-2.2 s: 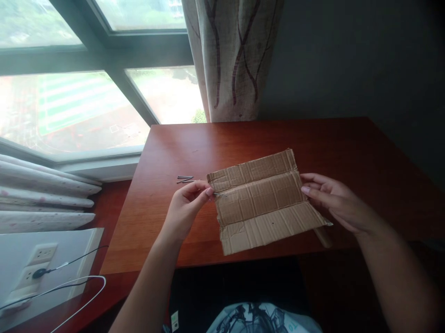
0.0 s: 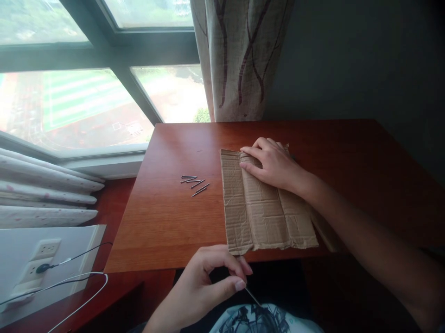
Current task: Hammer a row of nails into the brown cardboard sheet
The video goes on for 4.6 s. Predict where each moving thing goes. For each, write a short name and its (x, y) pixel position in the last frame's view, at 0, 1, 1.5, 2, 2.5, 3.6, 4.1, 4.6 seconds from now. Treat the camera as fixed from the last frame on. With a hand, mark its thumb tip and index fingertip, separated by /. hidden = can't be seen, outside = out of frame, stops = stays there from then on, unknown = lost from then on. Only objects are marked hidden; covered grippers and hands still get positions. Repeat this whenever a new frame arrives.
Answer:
brown cardboard sheet: (266, 202) (273, 220) (275, 220) (273, 220) (274, 219) (276, 224) (267, 217) (268, 216)
steel nail: (252, 296) (252, 220) (252, 194) (251, 197) (249, 194) (244, 191) (238, 187) (235, 172)
left hand: (249, 286)/(245, 291) (247, 190)/(249, 191) (247, 193)/(246, 195) (248, 196)/(247, 198) (247, 197)/(246, 191) (239, 192)/(240, 196) (234, 186)/(235, 190) (232, 172)/(232, 176)
right hand: (242, 164)/(241, 153) (247, 175)/(244, 166) (260, 192)/(250, 185) (257, 201)/(253, 204) (255, 198)/(252, 202) (288, 174)/(285, 158) (277, 170)/(275, 152) (253, 212)/(247, 192)

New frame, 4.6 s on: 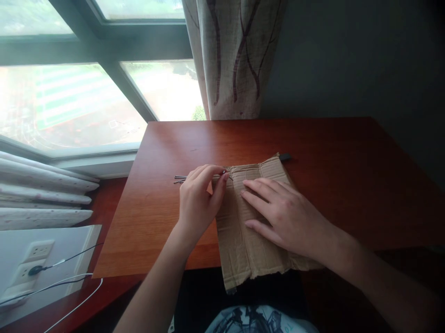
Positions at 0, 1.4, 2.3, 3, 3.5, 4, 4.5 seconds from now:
wooden-handled hammer: (284, 157) (284, 157) (349, 166) (289, 192) stops
steel nail: (229, 176) (236, 171) stops
left hand: (225, 176)/(226, 179) (234, 171)/(236, 172) stops
right hand: (248, 218)/(242, 196) (259, 213)/(251, 190) (340, 178)/(329, 179) (297, 209)/(305, 226) (296, 208)/(296, 220) (294, 209)/(290, 218) (294, 209)/(291, 217)

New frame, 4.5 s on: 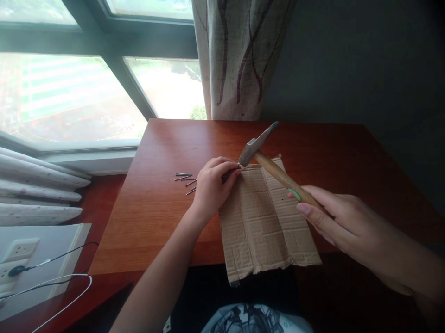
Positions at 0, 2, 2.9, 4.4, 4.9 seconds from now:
wooden-handled hammer: (292, 187) hidden (290, 192) (288, 193) (285, 196)
left hand: (238, 170)/(241, 171) (239, 174)/(242, 177) (236, 178)/(239, 176) (238, 184)/(233, 172) (238, 184)/(232, 172)

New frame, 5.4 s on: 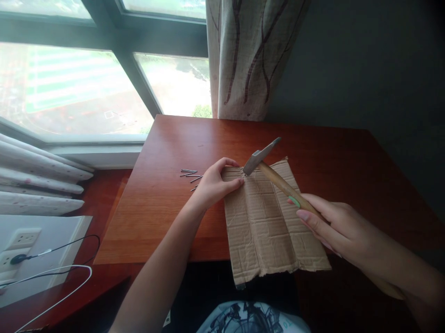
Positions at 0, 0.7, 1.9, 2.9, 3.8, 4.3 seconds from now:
wooden-handled hammer: (292, 193) (307, 192) (328, 188) stops
steel nail: (193, 190) (193, 190) (204, 184) hidden (249, 168) (251, 169)
left hand: (244, 181)/(238, 169) (246, 179)/(240, 162) (199, 186)/(199, 189) (198, 183)/(203, 179) (248, 169)/(244, 167) (252, 170)/(249, 169)
right hand: (296, 209)/(285, 211) (309, 207)/(297, 206) (328, 200)/(314, 196) stops

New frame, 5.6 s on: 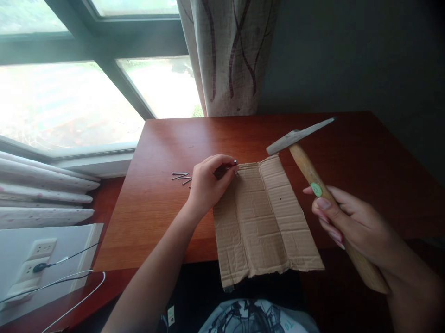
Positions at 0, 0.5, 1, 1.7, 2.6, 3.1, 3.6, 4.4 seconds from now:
wooden-handled hammer: (316, 183) (315, 183) (310, 187) (304, 176) (291, 181) (295, 183) (287, 187) (290, 185)
left hand: (236, 168)/(235, 168) (238, 169)/(238, 168) (238, 169)/(239, 169) (237, 169)/(238, 170) (236, 169)/(238, 170) (236, 169)/(238, 170) (236, 171)/(239, 172) (233, 181)/(230, 165)
right hand: (316, 199)/(305, 194) (315, 199)/(303, 195) (312, 205)/(299, 200) (300, 202)/(311, 216) (296, 201)/(287, 202) (296, 205)/(283, 198) (292, 209)/(278, 201) (292, 207)/(284, 206)

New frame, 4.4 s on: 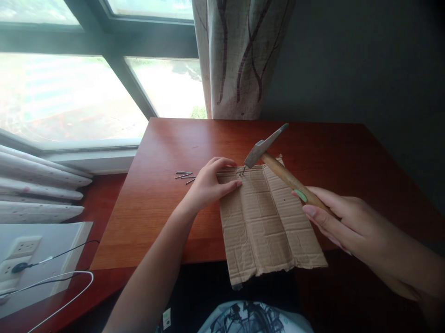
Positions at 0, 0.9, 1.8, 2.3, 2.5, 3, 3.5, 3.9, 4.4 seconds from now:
wooden-handled hammer: (297, 187) (289, 188) (288, 189) (291, 190) (291, 190) (288, 192) (313, 190) (325, 180) (314, 186)
left hand: (240, 182)/(237, 166) (240, 183)/(236, 170) (242, 183)/(235, 170) (242, 183)/(235, 170) (242, 183)/(236, 170) (242, 183)/(235, 170) (241, 179)/(234, 163) (199, 170)/(199, 170) (193, 188)/(195, 192)
right hand: (299, 207)/(289, 207) (294, 206)/(281, 200) (294, 206)/(279, 200) (295, 207)/(281, 200) (294, 207)/(281, 202) (295, 211)/(282, 205) (314, 205)/(303, 200) (324, 191)/(313, 185) (313, 194)/(303, 193)

